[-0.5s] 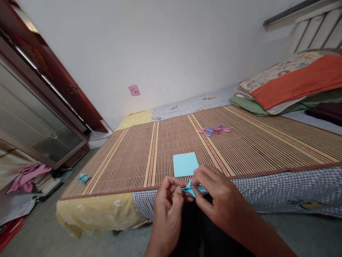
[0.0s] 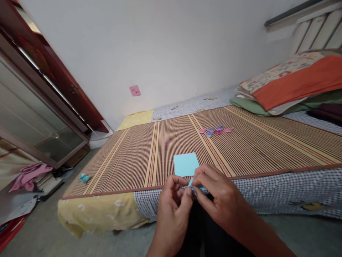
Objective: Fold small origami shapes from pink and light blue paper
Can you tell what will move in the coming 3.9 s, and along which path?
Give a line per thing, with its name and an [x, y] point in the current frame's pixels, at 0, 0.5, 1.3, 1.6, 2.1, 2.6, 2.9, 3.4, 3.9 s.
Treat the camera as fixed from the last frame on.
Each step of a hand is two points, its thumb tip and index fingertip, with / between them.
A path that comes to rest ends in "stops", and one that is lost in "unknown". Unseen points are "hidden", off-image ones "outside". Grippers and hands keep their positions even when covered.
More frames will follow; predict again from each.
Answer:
folded light blue origami piece: [191, 186] [189, 186] [189, 183] [189, 183] [189, 181] [187, 180] [187, 179] [184, 179] [181, 180]
left hand: [190, 185]/[189, 188] [187, 189]/[187, 185] [186, 180]/[186, 183] [185, 182]/[185, 182] [185, 178]/[184, 180] [185, 178]/[183, 180] [187, 183]/[183, 180] [185, 183]/[178, 179] [183, 183]/[177, 179]
right hand: [197, 184]/[196, 193] [194, 184]/[192, 192] [196, 182]/[191, 181] [197, 181]/[193, 180] [195, 180]/[193, 180] [197, 182]/[194, 184] [193, 178]/[192, 184] [193, 181]/[189, 184] [193, 186]/[186, 192]

